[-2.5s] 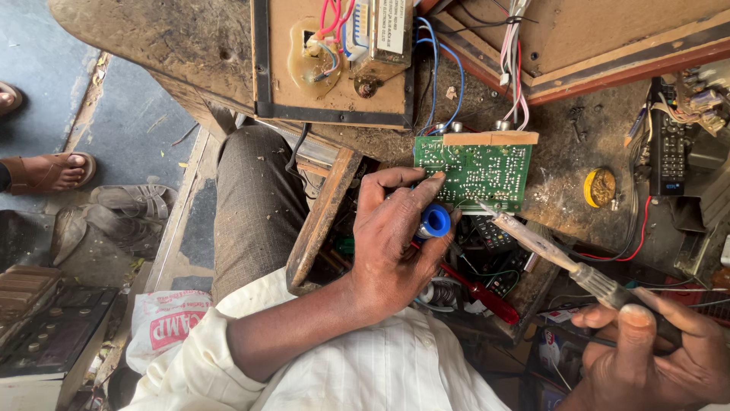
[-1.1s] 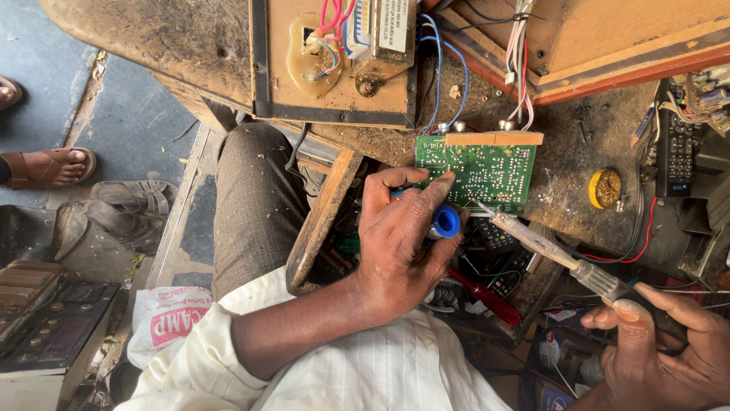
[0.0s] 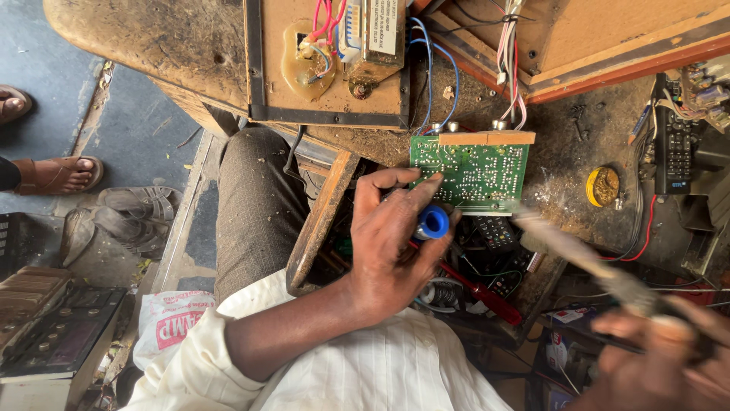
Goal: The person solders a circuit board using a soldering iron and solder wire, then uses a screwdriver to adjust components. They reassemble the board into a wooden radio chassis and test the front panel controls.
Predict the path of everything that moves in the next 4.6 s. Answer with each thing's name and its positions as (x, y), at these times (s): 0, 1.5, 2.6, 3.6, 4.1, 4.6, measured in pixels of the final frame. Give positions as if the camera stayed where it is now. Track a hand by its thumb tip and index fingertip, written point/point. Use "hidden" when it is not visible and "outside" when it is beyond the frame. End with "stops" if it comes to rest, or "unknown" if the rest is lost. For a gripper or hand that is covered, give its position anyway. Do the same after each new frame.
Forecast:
soldering iron: (607, 274) (582, 281) (583, 272) (583, 276) stops
green circuit board: (469, 174) (452, 176) stops
left hand: (451, 222)/(439, 176) (445, 228)/(440, 191) (460, 224)/(453, 187) stops
right hand: (654, 300)/(609, 315) (640, 312)/(644, 314) (642, 304)/(649, 308) (642, 305)/(651, 309) (641, 314)/(648, 312) (635, 309)/(641, 312)

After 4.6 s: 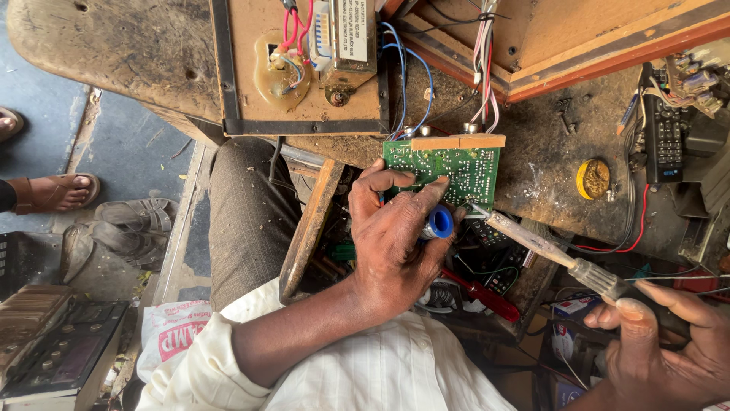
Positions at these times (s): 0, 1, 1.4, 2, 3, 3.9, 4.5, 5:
blue solder wire spool: (437, 223) (421, 223) (426, 224) (435, 222) (437, 222) (424, 229) (343, 213) (382, 214)
green circuit board: (443, 176) (436, 173) (437, 174) (438, 172) (437, 173) stops
left hand: (453, 227)/(444, 183) (445, 224)/(432, 185) (449, 224)/(438, 185) (451, 227)/(443, 184) (457, 222)/(444, 180) (448, 227)/(438, 191) (365, 210)/(350, 169) (412, 207)/(383, 175)
right hand: (636, 298)/(643, 300) (630, 290)/(634, 301) (629, 286)/(633, 295) (634, 282)/(646, 278) (631, 289)/(641, 288) (646, 296)/(651, 297) (647, 294)/(645, 298) (627, 285)/(634, 292)

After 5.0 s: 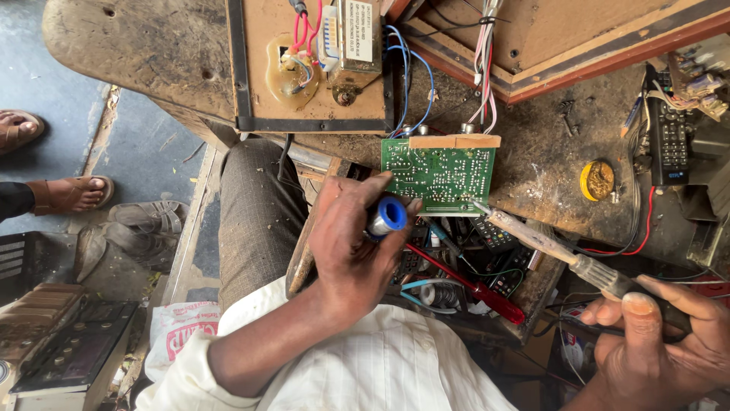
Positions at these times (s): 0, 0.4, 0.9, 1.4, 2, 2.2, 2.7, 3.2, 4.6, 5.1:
blue solder wire spool: (387, 216) (413, 217) (430, 219) (435, 221) (436, 219) (437, 218) (427, 219) (414, 219) (432, 217) (432, 216)
left hand: (417, 209)/(389, 177) (432, 216)/(417, 178) (448, 223)/(434, 177) (454, 225)/(437, 181) (456, 224)/(438, 178) (456, 222)/(437, 177) (450, 220)/(429, 179) (445, 218)/(422, 181) (454, 223)/(438, 180) (457, 221)/(439, 177)
right hand: (636, 291)/(643, 299) (636, 289)/(646, 296) (644, 288)/(654, 290) (645, 291)/(656, 288) (641, 288)/(651, 289) (638, 289)/(653, 290) (638, 296)/(644, 300) (641, 297)/(648, 301) (630, 294)/(640, 300) (632, 289)/(639, 290)

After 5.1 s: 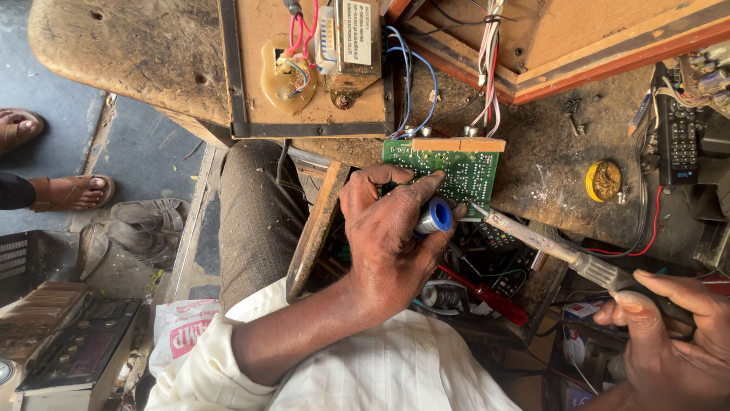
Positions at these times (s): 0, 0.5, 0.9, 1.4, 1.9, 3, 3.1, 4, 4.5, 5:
soldering iron: (579, 263) (579, 261) (572, 261) (572, 260) (594, 266) (575, 258) (577, 258) (574, 259) (574, 260) (591, 265)
blue solder wire spool: (435, 215) (437, 214) (429, 215) (414, 211) (365, 208) (418, 234) (423, 234) (429, 236) (429, 234) (409, 235)
left hand: (460, 220)/(442, 175) (456, 219)/(441, 175) (454, 220)/(438, 179) (446, 212)/(422, 174) (406, 203)/(379, 162) (443, 218)/(423, 166) (445, 220)/(428, 166) (444, 224)/(431, 167) (446, 221)/(431, 167) (434, 217)/(414, 166)
right hand: (636, 287)/(643, 288) (632, 285)/(641, 277) (626, 285)/(638, 282) (620, 285)/(634, 281) (654, 303)/(654, 300) (627, 276)/(636, 275) (626, 277)/(635, 275) (625, 279)/(633, 281) (624, 278)/(632, 281) (649, 298)/(650, 300)

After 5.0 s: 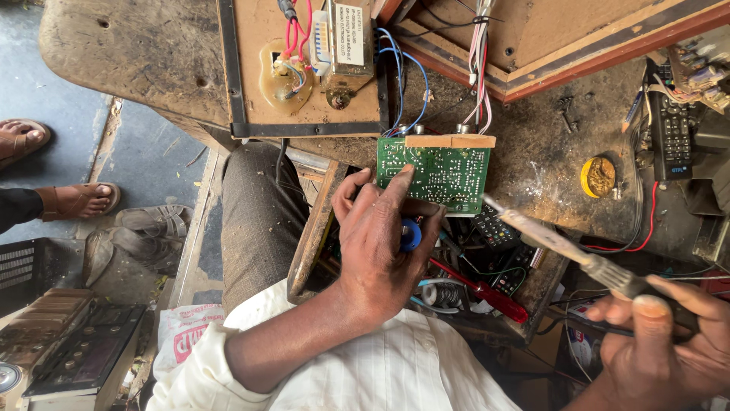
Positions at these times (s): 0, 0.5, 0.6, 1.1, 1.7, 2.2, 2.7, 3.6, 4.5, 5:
soldering iron: (592, 264) (573, 262) (573, 262) (573, 263) (574, 266) (573, 267) (570, 265) (573, 274) (640, 258) (671, 250)
blue solder wire spool: (408, 235) (411, 236) (411, 236) (419, 235) (423, 234) (428, 232) (407, 232) (337, 259) (360, 259) (362, 264)
green circuit board: (433, 175) (434, 175) (435, 176) (437, 176) (437, 176) (437, 175) (434, 175) (379, 159) stops
left hand: (433, 218)/(412, 167) (438, 218)/(418, 169) (439, 219)/(419, 169) (446, 219)/(424, 167) (446, 218)/(427, 167) (448, 217)/(430, 164) (437, 210)/(408, 161) (370, 239)/(341, 201) (381, 263)/(372, 213) (352, 265)/(338, 204)
right hand: (651, 296)/(652, 297) (630, 280)/(631, 286) (627, 281)/(630, 285) (629, 286)/(639, 287) (618, 320)/(620, 282) (615, 327)/(611, 285) (622, 322)/(623, 281) (626, 309)/(630, 312) unknown

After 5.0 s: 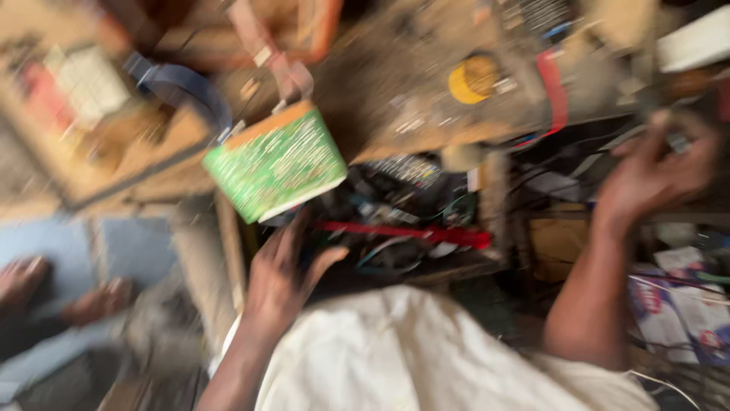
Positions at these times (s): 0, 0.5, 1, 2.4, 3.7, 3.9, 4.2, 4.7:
blue solder wire spool: (331, 254) (333, 259) (454, 180) (424, 205) (424, 205) hidden hidden hidden
green circuit board: (276, 163) (276, 163) (276, 163) (276, 163) (332, 139) (331, 145) (331, 147) (336, 149)
yellow toothbrush: hidden (258, 254) hidden (272, 244) (359, 246) (408, 263) (410, 232) (433, 169)
left hand: (341, 255)/(301, 207) (353, 256)/(323, 204) (272, 236)/(291, 203) (246, 194)/(235, 169) (341, 184)/(320, 166) (341, 188)/(319, 174) (343, 190)/(320, 176) (351, 197)/(329, 182)
right hand: (663, 119)/(670, 119) (413, 261)/(419, 225) (455, 186)/(466, 166) (284, 264)/(269, 227) (410, 237)/(373, 228) (439, 224)/(416, 204) (435, 232)/(422, 211) (460, 205)/(457, 178)

